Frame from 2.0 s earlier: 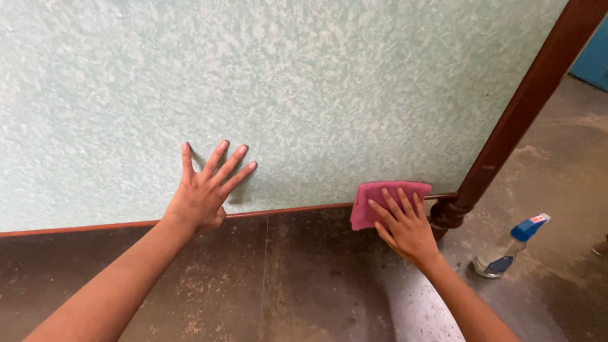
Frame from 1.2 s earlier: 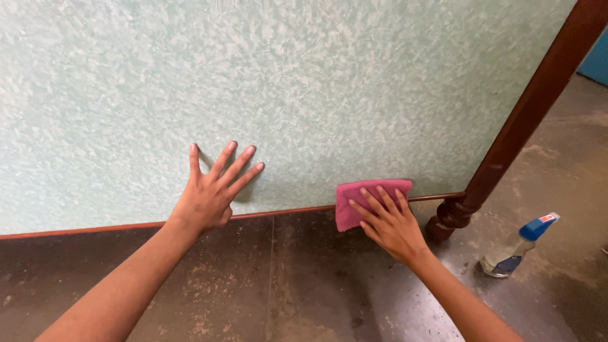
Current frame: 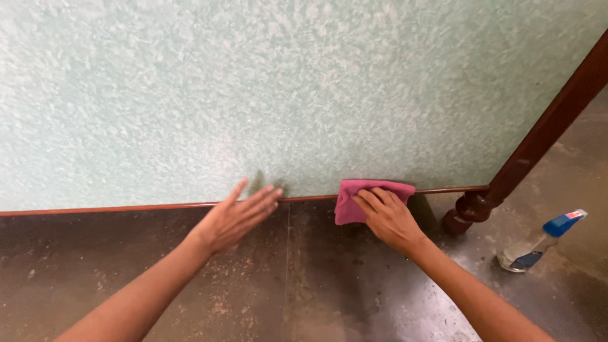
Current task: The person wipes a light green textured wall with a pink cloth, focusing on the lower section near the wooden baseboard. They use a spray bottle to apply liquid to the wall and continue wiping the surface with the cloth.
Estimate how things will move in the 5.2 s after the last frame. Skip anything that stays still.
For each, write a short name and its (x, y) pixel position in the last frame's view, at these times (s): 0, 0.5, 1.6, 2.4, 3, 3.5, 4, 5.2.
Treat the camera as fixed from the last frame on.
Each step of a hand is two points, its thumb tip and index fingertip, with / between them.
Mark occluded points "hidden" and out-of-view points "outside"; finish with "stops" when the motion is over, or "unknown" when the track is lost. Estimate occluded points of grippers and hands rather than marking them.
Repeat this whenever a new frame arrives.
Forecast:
pink cloth: (371, 200) (377, 207) (367, 197) (354, 195) (347, 198) (346, 200) (349, 197) (234, 194)
left hand: (239, 247)/(275, 207) (331, 252)/(357, 219) (320, 238)/(341, 205) (337, 237)/(345, 196) (339, 235)/(336, 201) (335, 223)/(336, 213) (339, 208)/(340, 191) (224, 206)/(227, 204)
right hand: (370, 215)/(356, 196) (387, 225)/(363, 200) (391, 188)/(398, 187) (372, 215)/(360, 192) (372, 217)/(356, 195) (364, 211)/(355, 202) (366, 208)/(356, 197) (247, 204)/(248, 200)

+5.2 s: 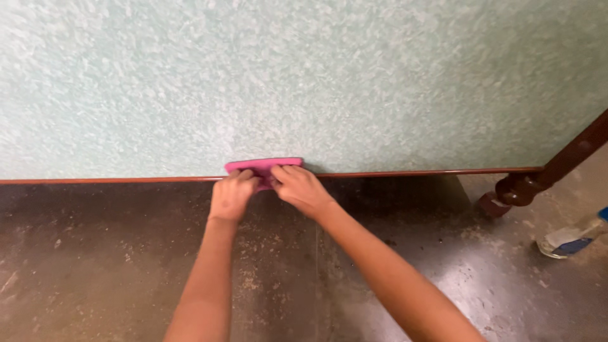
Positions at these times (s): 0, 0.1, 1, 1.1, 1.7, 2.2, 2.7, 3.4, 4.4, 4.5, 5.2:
pink cloth: (264, 173) (248, 173) (340, 177) (365, 177) (512, 178) (495, 176) (391, 175) (237, 173) (315, 175) (332, 175) (454, 184)
left hand: (254, 184)/(256, 182) (239, 183)/(244, 179) (326, 185)/(326, 184) (350, 185)/(349, 184) (492, 189)/(492, 191) (475, 187)/(479, 184) (375, 188)/(382, 181) (225, 181)/(227, 171) (297, 175)/(299, 175) (314, 174)/(316, 174) (430, 198)/(441, 179)
right hand: (277, 184)/(278, 180) (263, 183)/(266, 181) (358, 191)/(350, 184) (386, 192)/(376, 186) (544, 192)/(528, 180) (519, 189)/(505, 173) (407, 187)/(396, 174) (250, 184)/(240, 175) (347, 191)/(334, 172) (364, 192)/(350, 172) (480, 193)/(475, 184)

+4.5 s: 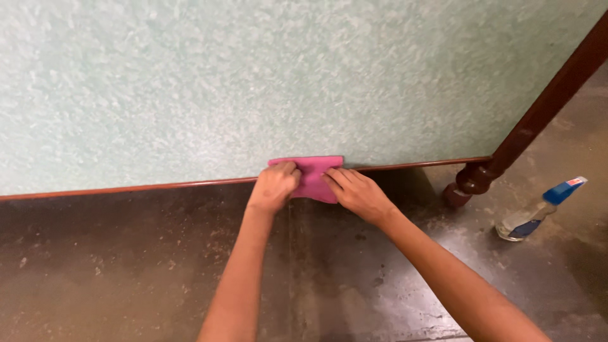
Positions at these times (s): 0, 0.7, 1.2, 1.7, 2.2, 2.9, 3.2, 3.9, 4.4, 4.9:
pink cloth: (309, 177) (421, 179) (468, 175) (449, 172) (404, 172) (314, 180) (291, 182) (224, 182) (221, 184) (284, 178)
left hand: (292, 178)/(293, 177) (401, 193)/(410, 175) (448, 193)/(468, 167) (420, 199)/(437, 170) (373, 205)/(387, 173) (295, 196)/(297, 175) (278, 192)/(282, 177) (213, 188)/(216, 186) (210, 189)/(214, 187) (276, 183)/(278, 181)
right hand: (340, 191)/(326, 173) (444, 185)/(439, 177) (487, 180)/(488, 171) (456, 180)/(459, 168) (411, 181)/(412, 172) (327, 184)/(320, 178) (299, 184)/(297, 182) (237, 184)/(237, 183) (234, 191)/(233, 190) (294, 184)/(295, 183)

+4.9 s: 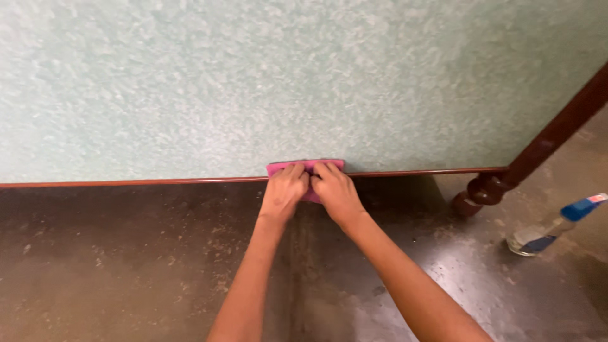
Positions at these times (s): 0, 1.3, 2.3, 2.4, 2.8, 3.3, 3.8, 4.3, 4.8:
pink cloth: (308, 179) (476, 178) (374, 180) (358, 183) (293, 182) (256, 182) (296, 183) (363, 185) (424, 185)
left hand: (300, 183)/(301, 181) (462, 181)/(467, 180) (355, 189)/(363, 174) (339, 190)/(347, 176) (276, 190)/(280, 175) (244, 185)/(242, 177) (289, 190)/(283, 179) (349, 196)/(350, 182) (405, 209)/(412, 183)
right hand: (318, 184)/(319, 184) (494, 192)/(490, 173) (385, 182)/(383, 176) (373, 185)/(367, 177) (313, 191)/(297, 179) (276, 193)/(264, 182) (309, 189)/(304, 182) (373, 190)/(371, 184) (438, 196)/(434, 183)

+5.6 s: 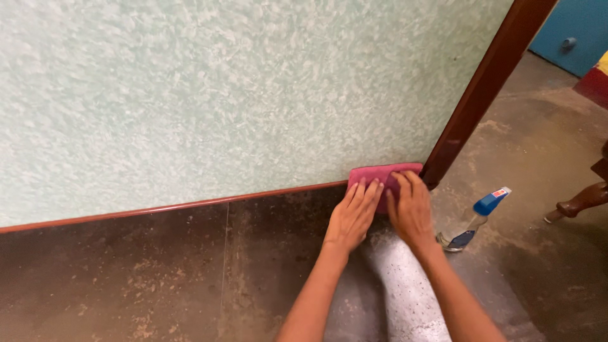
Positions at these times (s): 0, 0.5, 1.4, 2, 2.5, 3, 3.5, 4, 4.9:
pink cloth: (385, 186) (389, 174) (430, 19) outside outside outside outside (319, 71) (310, 166)
left hand: (363, 216)/(378, 184) (379, 197)/(379, 167) (396, 55)/outside outside outside outside outside (297, 101)/(289, 54) (286, 187)/(285, 157)
right hand: (389, 190)/(397, 172) (379, 194)/(395, 165) (411, 49)/outside outside outside outside outside (302, 87)/(328, 41) (293, 173)/(313, 151)

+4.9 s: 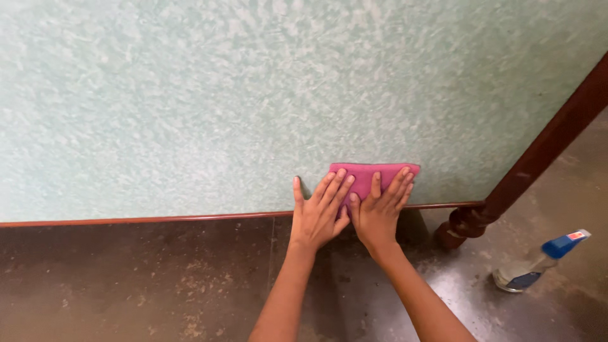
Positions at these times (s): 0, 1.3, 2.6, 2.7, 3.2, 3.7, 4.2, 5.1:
pink cloth: (372, 187) (294, 175) outside outside outside outside outside (142, 104)
left hand: (344, 205)/(349, 176) (272, 189)/(269, 160) outside outside outside outside outside (126, 126)/(102, 81)
right hand: (353, 192)/(379, 172) (277, 183)/(299, 157) outside outside outside outside outside (144, 124)/(127, 76)

